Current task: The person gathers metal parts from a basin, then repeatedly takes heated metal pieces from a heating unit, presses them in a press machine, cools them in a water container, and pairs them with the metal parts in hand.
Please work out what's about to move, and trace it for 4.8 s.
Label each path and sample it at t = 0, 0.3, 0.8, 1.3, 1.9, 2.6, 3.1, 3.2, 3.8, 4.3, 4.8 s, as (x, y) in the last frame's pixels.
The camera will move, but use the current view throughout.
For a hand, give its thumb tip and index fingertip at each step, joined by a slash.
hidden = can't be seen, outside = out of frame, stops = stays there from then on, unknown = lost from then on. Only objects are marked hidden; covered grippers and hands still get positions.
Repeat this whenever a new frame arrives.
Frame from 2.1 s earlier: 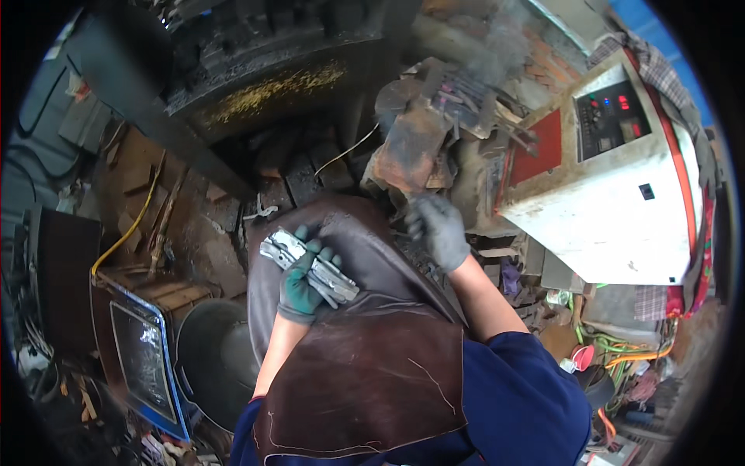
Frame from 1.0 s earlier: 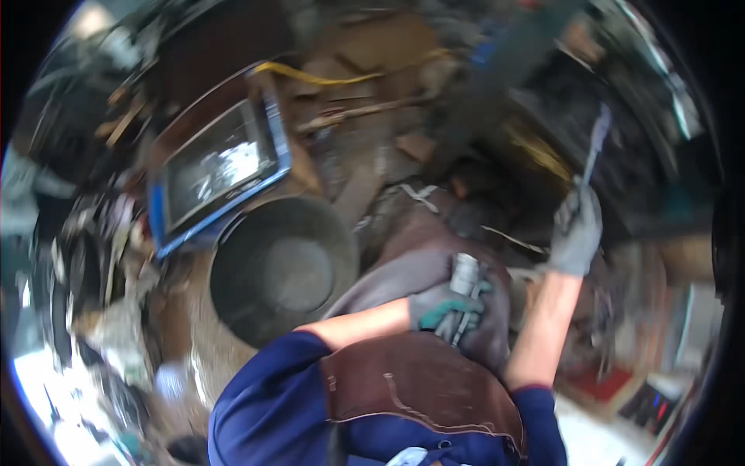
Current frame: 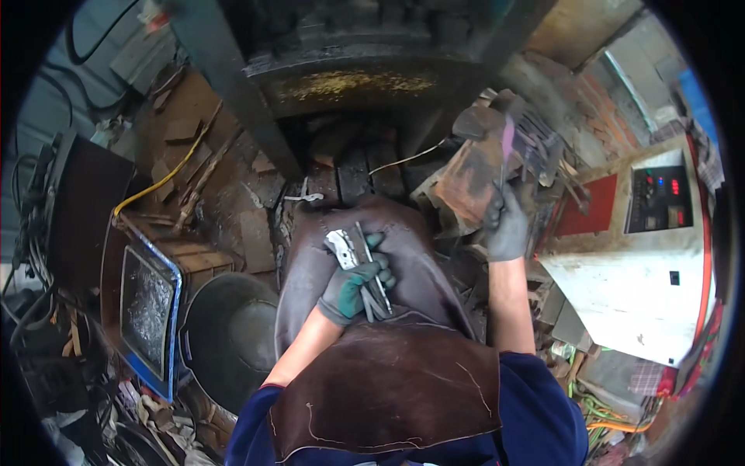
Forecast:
heated metal plier blank: (506, 149) (368, 14) hidden hidden hidden (349, 4) hidden hidden hidden hidden hidden
gray metal plier blank: hidden hidden hidden (407, 227) (500, 169) hidden hidden hidden hidden hidden hidden
heated metal plier blank: hidden hidden hidden hidden hidden hidden hidden hidden (515, 151) (363, 3) hidden
left hand: (375, 267)/(377, 239) (374, 266)/(376, 239) (369, 271)/(376, 233) (360, 267)/(370, 243) (365, 264)/(370, 241) (373, 267)/(380, 241) (379, 265)/(388, 240) (371, 267)/(380, 241) stops
right hand: (498, 179)/(490, 172) (384, 33)/(379, 39) (390, 79)/(379, 99) (439, 190)/(432, 201) (499, 194)/(495, 185) (363, 11)/(354, 20) (274, 152)/(271, 121) (387, 145)/(376, 131) (510, 177)/(501, 176) (365, 15)/(360, 20) (370, 210)/(375, 205)

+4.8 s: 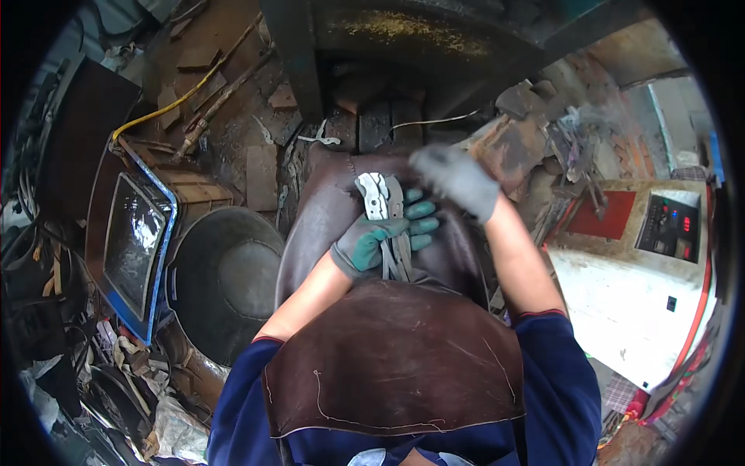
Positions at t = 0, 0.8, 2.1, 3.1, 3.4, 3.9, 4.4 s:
heated metal plier blank: hidden hidden hidden (504, 27) outside hidden hidden
left hand: (404, 221)/(419, 192) (381, 204)/(388, 181) (410, 208)/(418, 188) (398, 212)/(405, 189) (397, 213)/(404, 188) (402, 215)/(417, 185) (394, 219)/(409, 198)
right hand: (414, 158)/(415, 155) (531, 193)/(518, 189) (277, 68)/(281, 43) (520, 77)/(502, 73) outside (444, 115)/(435, 130) (474, 166)/(469, 177)

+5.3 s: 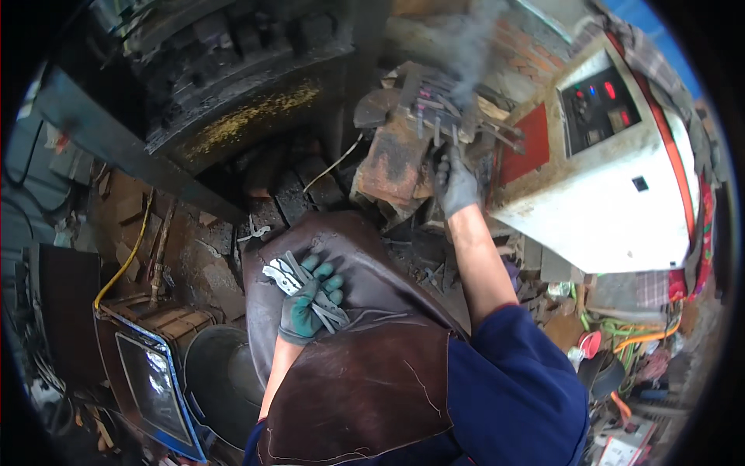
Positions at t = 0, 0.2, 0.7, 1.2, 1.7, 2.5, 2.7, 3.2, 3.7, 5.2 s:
bundle of flat metal plier blanks: (303, 289) (313, 285) (306, 288) (304, 292) (314, 286) (308, 287) (306, 290) (305, 291) (315, 283) (322, 280)
heated metal plier blank: hidden hidden hidden hidden (422, 134) (236, 42) hidden hidden hidden (231, 38)
gray metal plier blank: hidden hidden hidden hidden hidden hidden hidden (345, 235) (350, 274) hidden
left hand: (313, 280)/(316, 256) (325, 278)/(329, 254) (320, 282)/(327, 256) (315, 283)/(317, 258) (325, 277)/(329, 252) (319, 281)/(326, 248) (317, 282)/(324, 248) (314, 282)/(336, 266) (315, 267)/(349, 250) (330, 270)/(338, 256)
right hand: (452, 145)/(445, 149) (356, 81)/(348, 93) (206, 179)/(205, 178) (402, 149)/(390, 150) (427, 159)/(417, 158) (252, 51)/(249, 69) (293, 173)/(300, 183) (376, 195)/(374, 206) (351, 216)/(356, 227) (254, 43)/(246, 57)

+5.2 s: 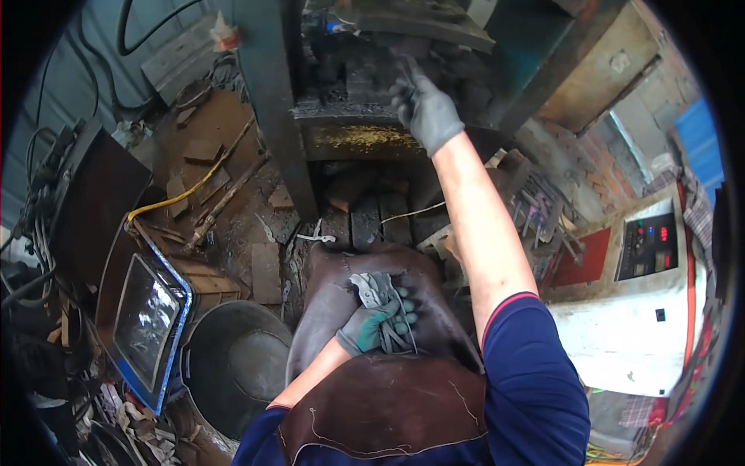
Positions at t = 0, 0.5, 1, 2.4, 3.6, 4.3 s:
heated metal plier blank: (402, 63) (122, 272) hidden hidden hidden hidden
left hand: (394, 302)/(404, 292) (399, 298)/(411, 290) (385, 300)/(394, 291) (373, 291)/(381, 278) (384, 294)/(396, 289) (394, 298)/(405, 298)
right hand: (416, 79)/(405, 87) (298, 202)/(293, 166) (523, 226)/(516, 228) (409, 321)/(410, 328) (463, 123)/(447, 134) (380, 202)/(371, 191)

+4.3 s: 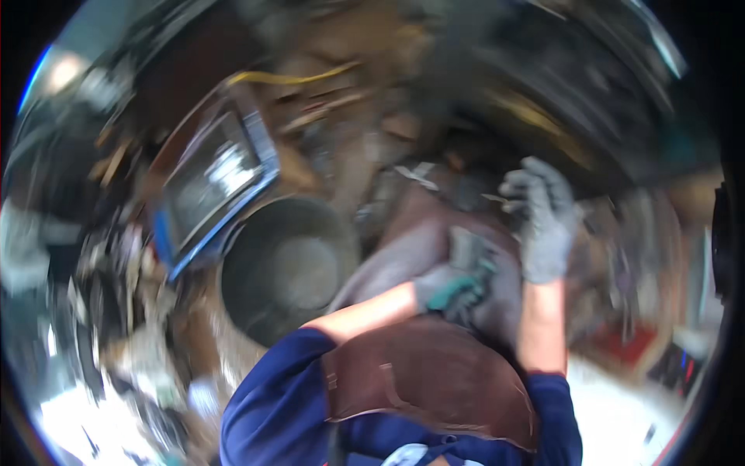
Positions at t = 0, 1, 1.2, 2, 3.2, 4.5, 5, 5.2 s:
heated metal plier blank: hidden (594, 91) (589, 73) hidden (589, 76) hidden hidden hidden
heated metal plier blank: hidden hidden hidden hidden hidden (618, 167) (587, 69) hidden
left hand: (478, 275)/(485, 280) (470, 275)/(482, 257) (470, 275)/(482, 251) (468, 258)/(484, 250) (469, 260)/(480, 253) (468, 262)/(480, 255) (466, 261)/(481, 253) (468, 260)/(484, 250)
right hand: (531, 180)/(524, 166) (598, 125)/(590, 125) (585, 86)/(583, 90) (482, 297)/(481, 298) (600, 91)/(587, 94) (604, 213)/(594, 203) (586, 78)/(572, 80) (590, 155)/(571, 163)

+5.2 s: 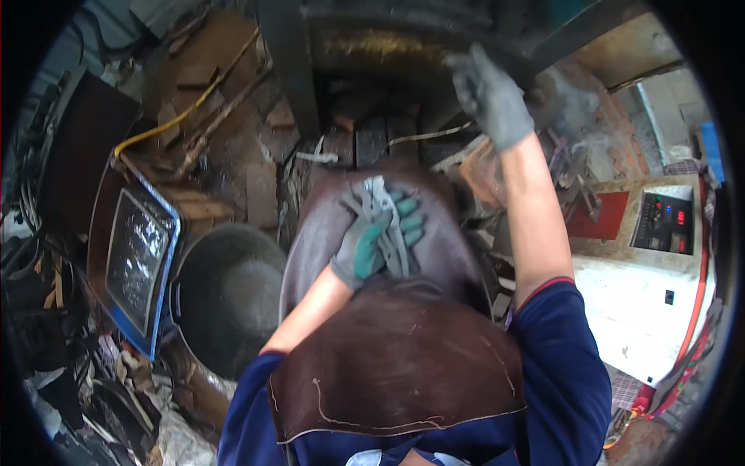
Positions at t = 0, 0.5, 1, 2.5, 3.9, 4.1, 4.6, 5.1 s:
bundle of flat metal plier blanks: (383, 224) (372, 220) (375, 219) (394, 222) (383, 224) (379, 222) (366, 225) (372, 223)
gray metal plier blank: hidden (400, 219) (505, 170) hidden hidden hidden hidden hidden
gray metal plier blank: hidden hidden hidden hidden hidden hidden (438, 171) (536, 171)
left hand: (385, 213)/(400, 195) (379, 208)/(384, 195) (387, 209)/(393, 200) (404, 219)/(414, 216) (392, 218)/(404, 205) (385, 209)/(403, 194) (365, 206)/(376, 192) (381, 205)/(388, 194)
right hand: (465, 54)/(448, 70) (422, 244)/(424, 236) (516, 215)/(507, 202) (389, 100)/(379, 79) outside (472, 86)/(457, 95) (466, 212)/(458, 215) (535, 183)/(528, 177)

